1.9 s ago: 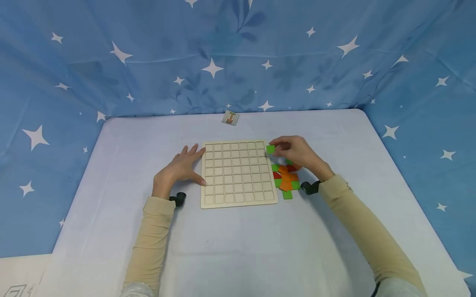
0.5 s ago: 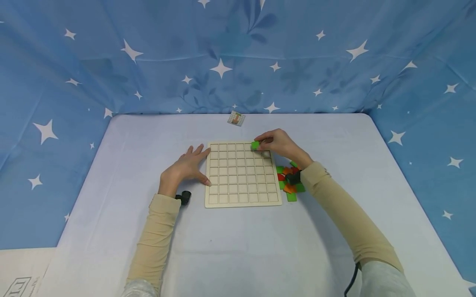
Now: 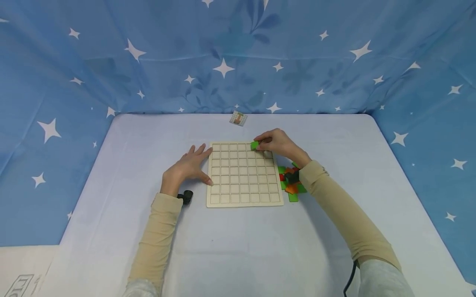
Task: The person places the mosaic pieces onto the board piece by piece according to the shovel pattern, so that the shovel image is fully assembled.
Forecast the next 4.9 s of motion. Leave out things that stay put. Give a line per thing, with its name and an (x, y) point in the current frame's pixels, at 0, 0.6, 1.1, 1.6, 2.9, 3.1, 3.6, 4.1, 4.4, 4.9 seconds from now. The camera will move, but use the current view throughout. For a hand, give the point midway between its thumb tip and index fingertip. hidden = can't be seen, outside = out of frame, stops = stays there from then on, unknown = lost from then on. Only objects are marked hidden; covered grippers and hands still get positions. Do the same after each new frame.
right hand: (260, 144) (256, 145) (254, 145) (254, 147) (262, 149) (265, 151) (276, 159) (285, 168) stops

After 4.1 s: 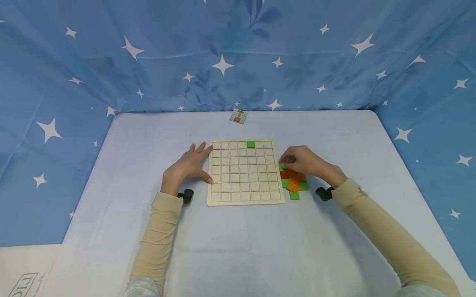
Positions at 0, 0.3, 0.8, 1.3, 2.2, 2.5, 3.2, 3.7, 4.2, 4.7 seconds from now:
green square tile: (282, 167) (282, 167) (282, 166) (283, 163) (277, 152) (273, 149) (262, 145) (257, 144) (252, 143) (245, 142)
right hand: (286, 165) (285, 168) (286, 168) (286, 163) (284, 152) (279, 149) (267, 145) (262, 144) (256, 142) (249, 142)

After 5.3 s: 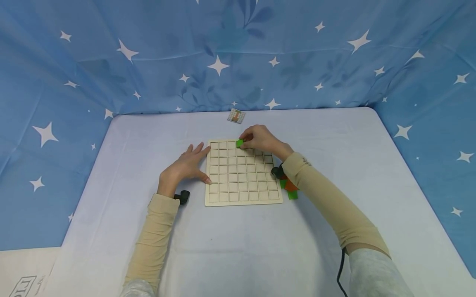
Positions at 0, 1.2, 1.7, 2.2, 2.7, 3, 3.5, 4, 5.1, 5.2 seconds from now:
right hand: (244, 143) (253, 143) (265, 146) (276, 149) (288, 153) (295, 155) (300, 159) (300, 159) (298, 152) (298, 153)

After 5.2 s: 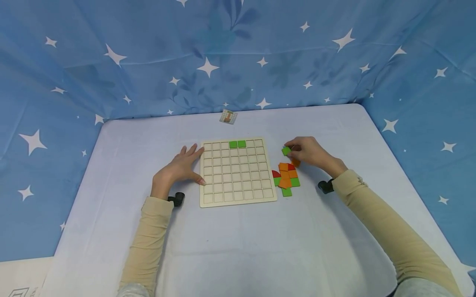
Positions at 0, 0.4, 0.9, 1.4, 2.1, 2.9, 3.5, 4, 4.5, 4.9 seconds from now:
green square tile: (286, 151) (283, 151) (276, 149) (266, 146) (254, 144) (239, 142) (229, 143) (225, 145) stops
right hand: (290, 150) (287, 152) (281, 148) (270, 146) (258, 144) (242, 143) (233, 142) (228, 144) stops

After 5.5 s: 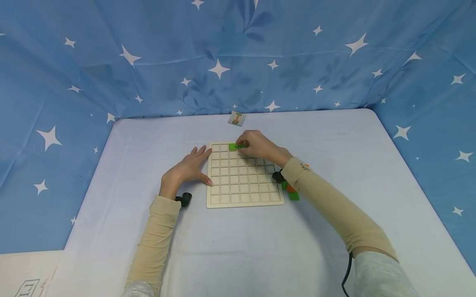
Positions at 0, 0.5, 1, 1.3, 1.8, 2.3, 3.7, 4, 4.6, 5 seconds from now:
right hand: (241, 149) (250, 151) (259, 157) (264, 161) (275, 166) (281, 172) (289, 190) (289, 189) (287, 182) (286, 177)

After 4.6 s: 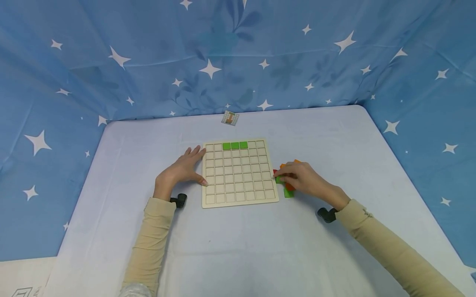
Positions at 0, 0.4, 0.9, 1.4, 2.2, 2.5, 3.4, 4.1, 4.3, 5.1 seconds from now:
green square tile: (279, 179) (275, 175) (268, 167) (263, 164) (274, 160) stops
orange square tile: (297, 162) hidden hidden hidden hidden hidden hidden (292, 164) (291, 161) (283, 158)
right hand: (281, 179) (280, 174) (274, 168) (270, 164) (280, 160) (282, 161) (291, 169) (291, 165) (292, 160) (289, 157)

